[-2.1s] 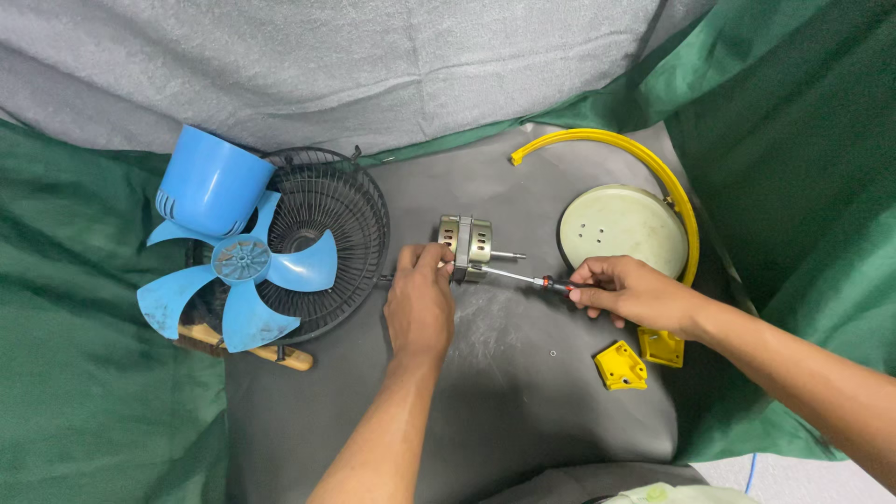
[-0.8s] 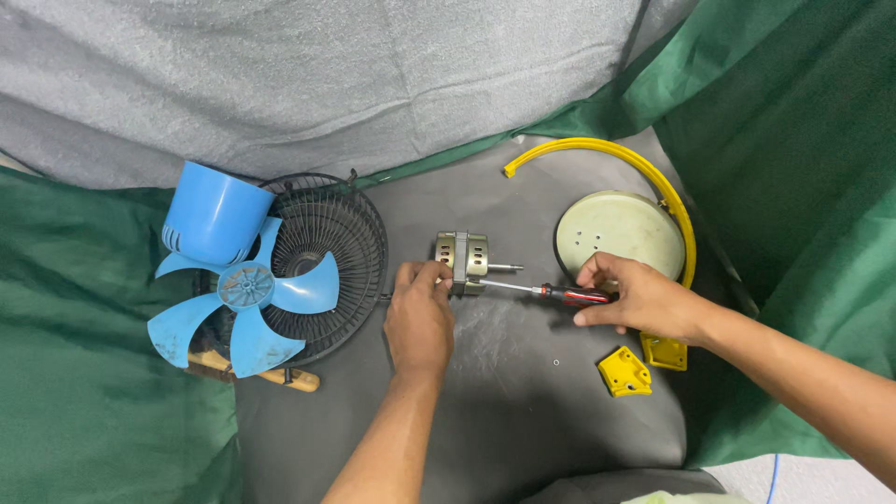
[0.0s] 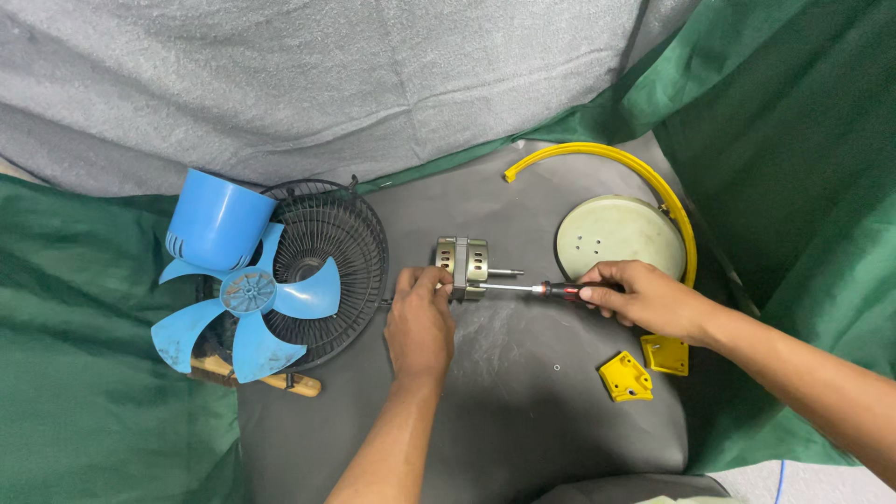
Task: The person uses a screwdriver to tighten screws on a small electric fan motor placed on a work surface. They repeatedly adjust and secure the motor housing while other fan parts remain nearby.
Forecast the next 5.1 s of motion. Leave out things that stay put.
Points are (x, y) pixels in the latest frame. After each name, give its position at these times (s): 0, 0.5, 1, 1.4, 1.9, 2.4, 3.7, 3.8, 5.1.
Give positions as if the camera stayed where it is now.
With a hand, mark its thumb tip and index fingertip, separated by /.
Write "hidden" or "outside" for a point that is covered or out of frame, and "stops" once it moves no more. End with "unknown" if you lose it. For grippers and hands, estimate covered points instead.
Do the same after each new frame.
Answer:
right hand: (585, 300)/(580, 300) (580, 309)/(577, 297) (578, 312)/(582, 288) (576, 313)/(578, 286) (580, 311)/(584, 293) (579, 299)/(579, 299) (586, 289)/(583, 283) (582, 297)/(590, 278) (581, 293)/(592, 279)

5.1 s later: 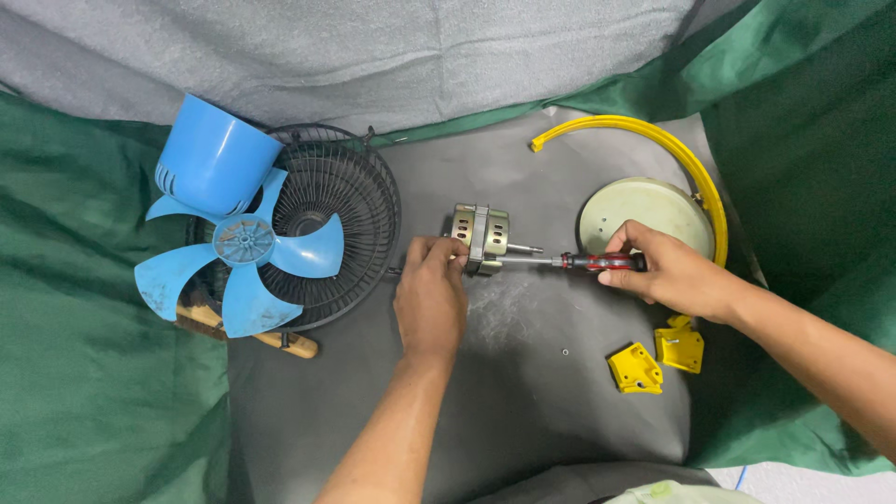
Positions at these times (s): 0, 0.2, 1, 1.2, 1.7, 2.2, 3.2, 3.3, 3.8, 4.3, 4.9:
right hand: (602, 280)/(614, 266) (603, 264)/(595, 271) (604, 266)/(606, 274) (606, 288)/(617, 270) (606, 273)/(614, 273) (604, 278)/(611, 276) (603, 297)/(616, 281) (602, 290)/(614, 277) (605, 294)/(611, 270) (607, 282)/(610, 297) (603, 295)/(605, 291)

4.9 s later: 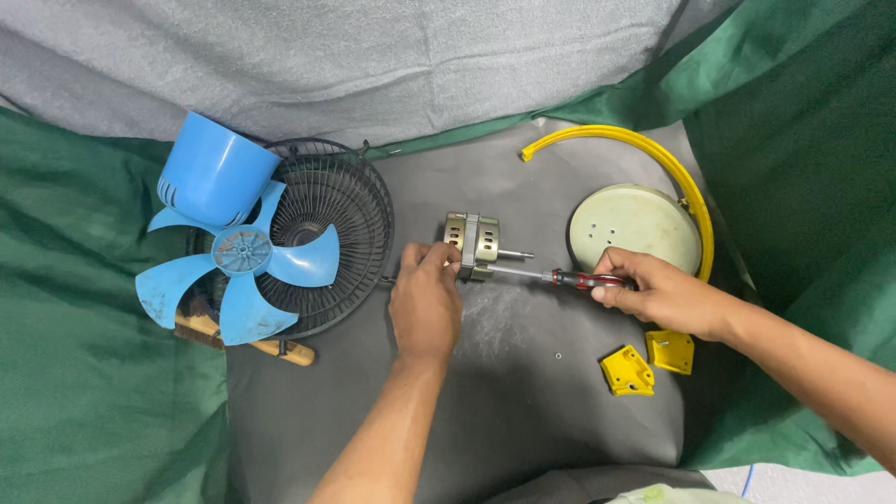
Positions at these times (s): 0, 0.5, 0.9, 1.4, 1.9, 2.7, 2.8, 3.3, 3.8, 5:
red and black screwdriver: (560, 277) (560, 283) (558, 284) (558, 278) (561, 275) (559, 274) (557, 279) (562, 271) (559, 273) (560, 255)
left hand: (449, 264)/(456, 259) (451, 264)/(455, 260) (449, 263)/(456, 261) (447, 264)/(456, 261) (449, 265)/(452, 260) (446, 267)/(453, 256) (448, 265)/(453, 257) (451, 264)/(458, 259) (449, 264)/(456, 258) (493, 275)/(461, 221)
right hand: (594, 298)/(596, 294) (600, 317)/(602, 301) (594, 296)/(585, 310) (593, 300)/(594, 291) (604, 293)/(596, 285) (589, 272)/(587, 296) (586, 276)/(584, 307) (590, 285)/(588, 288) (589, 280)/(594, 291) (586, 276)/(579, 273)

